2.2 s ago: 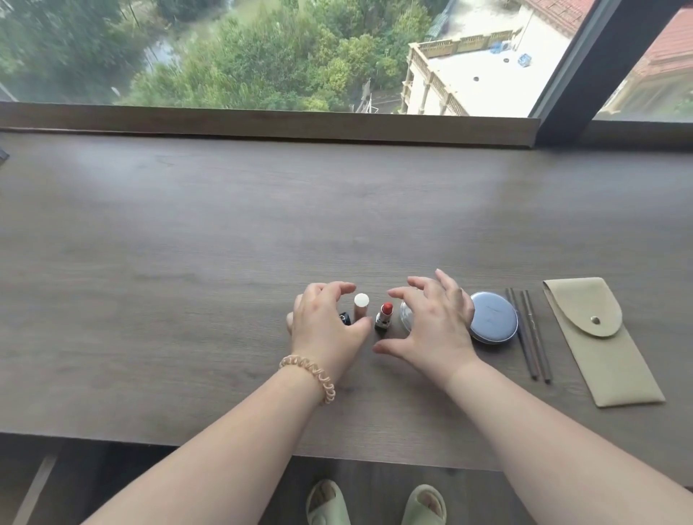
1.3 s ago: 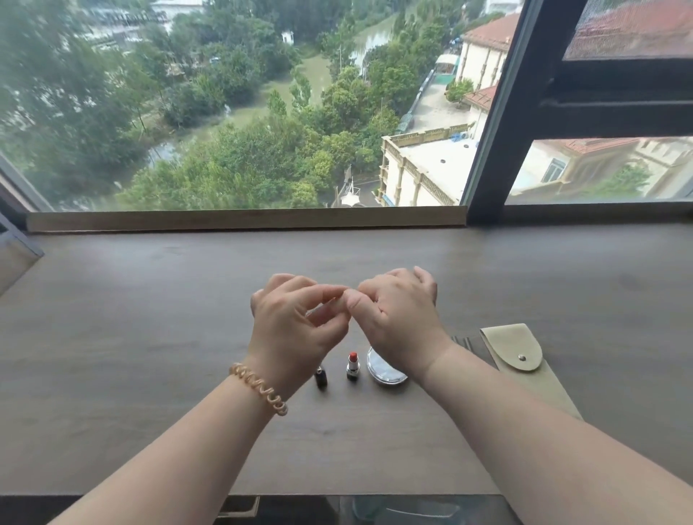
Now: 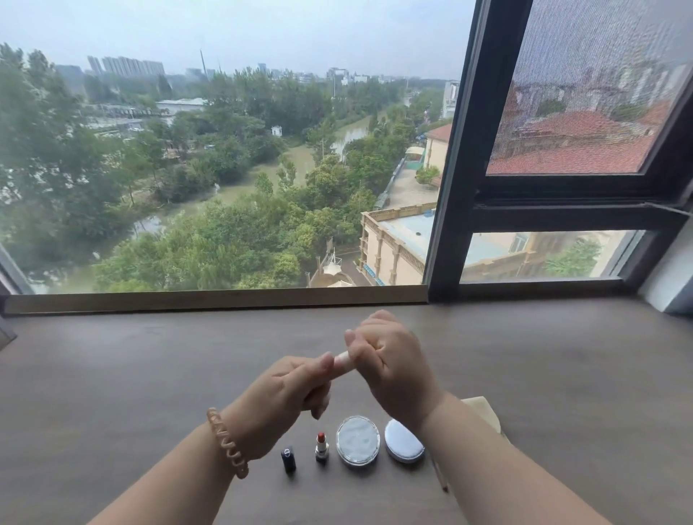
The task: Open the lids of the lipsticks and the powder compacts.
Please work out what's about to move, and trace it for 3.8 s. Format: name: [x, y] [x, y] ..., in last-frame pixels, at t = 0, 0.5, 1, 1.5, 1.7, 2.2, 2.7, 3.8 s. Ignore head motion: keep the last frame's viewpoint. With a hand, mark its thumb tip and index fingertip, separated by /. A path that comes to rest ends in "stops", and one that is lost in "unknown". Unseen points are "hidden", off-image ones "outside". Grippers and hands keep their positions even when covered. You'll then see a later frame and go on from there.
pink lip gloss tube: [328, 369] [319, 362] [304, 362] [298, 371] [300, 373] [306, 378] [280, 389] [290, 427]
white lip gloss cap with applicator: [344, 360] [336, 357] [333, 359] [333, 366] [333, 370] [333, 377] [346, 394] [317, 427]
left hand: [341, 357]/[327, 404] [333, 347]/[333, 399] [322, 367]/[305, 381] [323, 357]/[314, 389] [324, 339]/[334, 369] [324, 374]/[308, 394] [293, 380]/[290, 396] [296, 427]/[296, 432]
right hand: [351, 327]/[364, 368] [337, 335]/[346, 358] [333, 334]/[307, 367] [316, 337]/[321, 379] [328, 328]/[321, 340] [323, 347]/[321, 384] [343, 406]/[342, 400] [318, 429]/[311, 423]

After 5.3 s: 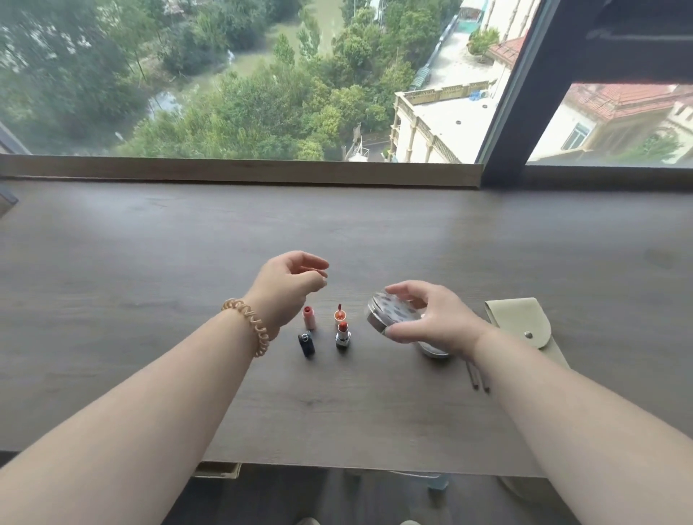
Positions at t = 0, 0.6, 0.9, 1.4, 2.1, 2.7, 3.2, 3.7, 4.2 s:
shiny silver compact with black puff: [392, 314] [502, 256] [516, 272] [524, 292] [417, 354] [389, 350] stops
matte silver compact with white puff: [435, 346] [435, 346] [435, 346] [435, 346] [435, 346] [435, 346] [435, 346] [435, 346] [439, 331]
left hand: [322, 280]/[330, 269] [511, 269]/[489, 252] [529, 292]/[509, 264] [529, 326]/[526, 277] [419, 369]/[410, 360] [390, 370]/[378, 352] [387, 366]/[374, 353] [388, 362]/[361, 355] [386, 360]/[360, 354]
right hand: [386, 336]/[381, 297] [551, 242]/[480, 243] [533, 288]/[503, 248] [526, 319]/[497, 272] [427, 300]/[413, 309] [396, 294]/[402, 309] [393, 291]/[400, 308] [421, 283]/[416, 292] [431, 351]/[440, 308]

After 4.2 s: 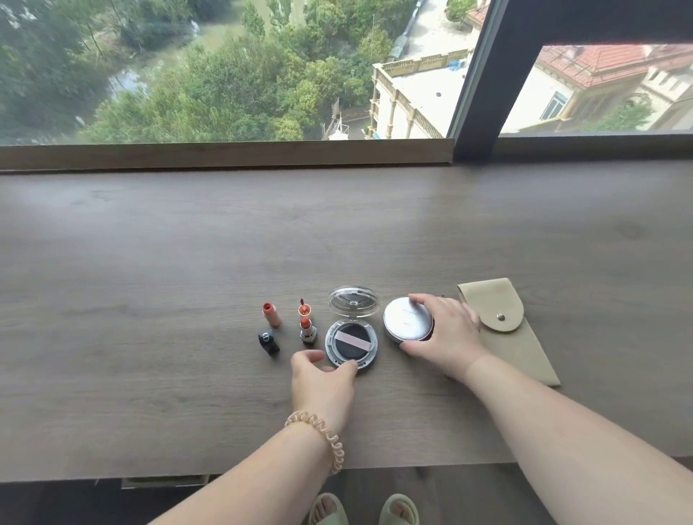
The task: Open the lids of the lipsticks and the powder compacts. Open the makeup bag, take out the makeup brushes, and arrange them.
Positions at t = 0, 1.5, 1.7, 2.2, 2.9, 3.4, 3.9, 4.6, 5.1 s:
matte silver compact with white puff: [408, 319] [444, 277] [465, 278] [445, 326] [414, 353] [405, 352] [407, 351] stops
slim brown makeup pencil: [454, 354] [454, 354] [454, 354] [454, 354] [454, 354] [454, 354] [454, 354] [444, 328] [461, 333]
left hand: [351, 356]/[325, 350] [481, 293]/[473, 268] [493, 287]/[494, 266] [455, 354]/[455, 314] [431, 372]/[415, 356] [415, 365]/[398, 356] [424, 358]/[394, 356] [412, 358]/[408, 353] [436, 357]/[433, 354]
right hand: [399, 342]/[408, 296] [491, 294]/[445, 263] [508, 264]/[468, 256] [469, 279]/[463, 286] [419, 290]/[432, 308] [409, 283]/[415, 298] [416, 281]/[415, 285] [444, 345]/[451, 349] [467, 340]/[470, 346]

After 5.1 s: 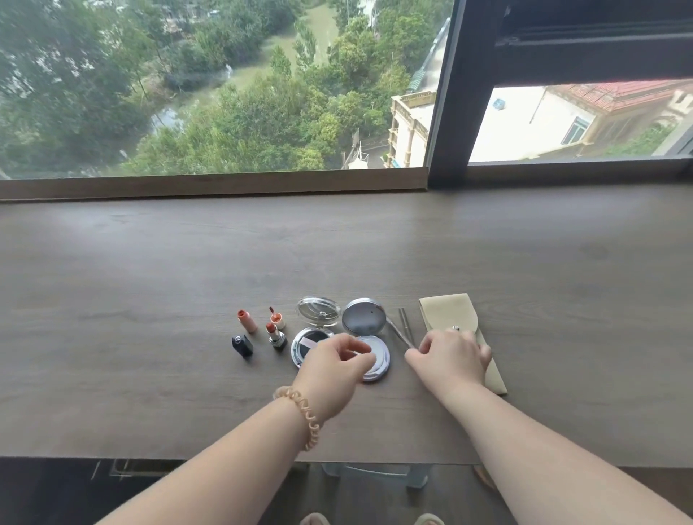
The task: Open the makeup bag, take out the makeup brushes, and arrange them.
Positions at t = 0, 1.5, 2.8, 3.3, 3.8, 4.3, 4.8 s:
slim brown makeup pencil: [404, 338] [464, 273] [399, 336] [402, 365] stops
slim brown makeup pencil: [406, 324] [406, 324] [406, 324] [406, 324] [452, 285] [503, 276] [495, 283]
left hand: [373, 357]/[372, 355] [449, 288]/[436, 319] [406, 339]/[388, 355] [405, 345]/[388, 352] [413, 313]/[407, 266] [467, 301]/[460, 313] [467, 289]/[471, 321]
right hand: [415, 347]/[419, 353] [449, 256]/[443, 284] [399, 389]/[399, 334] [417, 371]/[434, 371] [458, 287]/[464, 294] [519, 236]/[522, 252] [492, 261]/[489, 279]

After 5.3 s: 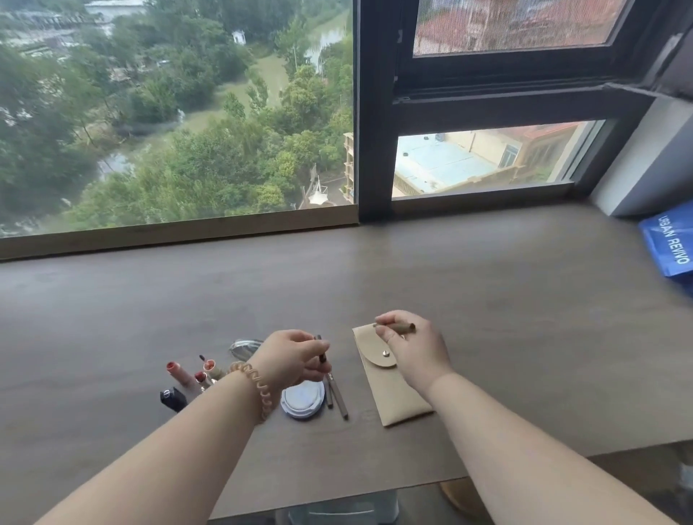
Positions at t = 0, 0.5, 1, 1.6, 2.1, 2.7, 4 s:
slim brown makeup pencil: [396, 326] [356, 370] [364, 372] stops
small brown pencil cap: [321, 350] hidden hidden hidden [350, 385] stops
beige snap-flap makeup pouch: [391, 377] [391, 377] [391, 377] [392, 366] [396, 325] [400, 345] [368, 388]
bunch of rose-gold makeup brushes: hidden hidden hidden hidden hidden [389, 289] [383, 324]
left hand: [329, 342]/[323, 348] [351, 370]/[334, 384] [346, 372]/[332, 381] [347, 353]/[341, 361] [385, 317]/[398, 307] [392, 329]/[399, 323] [367, 359]/[373, 351]
right hand: [375, 326]/[372, 324] [340, 401]/[348, 351] [356, 383]/[362, 357] [393, 349]/[389, 353] [390, 295]/[391, 304] [417, 251]/[415, 273] [345, 294]/[377, 308]

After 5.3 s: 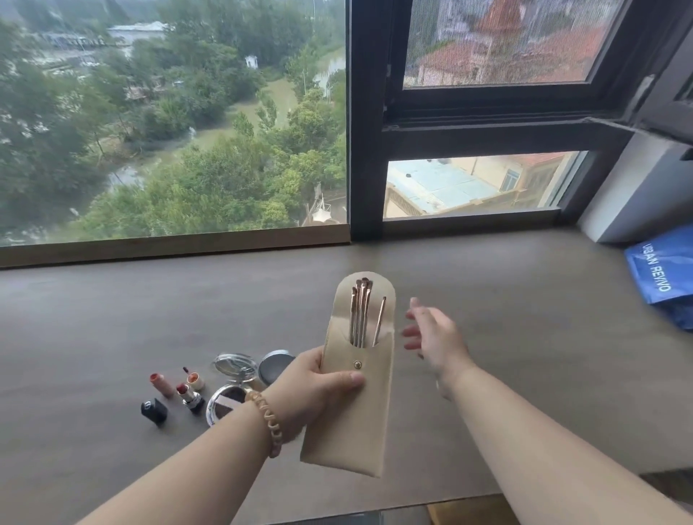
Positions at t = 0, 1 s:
beige snap-flap makeup pouch: [353, 395] [385, 413]
bunch of rose-gold makeup brushes: [363, 314] [374, 362]
left hand: [364, 381]/[365, 365] [376, 411]/[357, 410]
right hand: [412, 298]/[402, 321] [394, 387]/[397, 374]

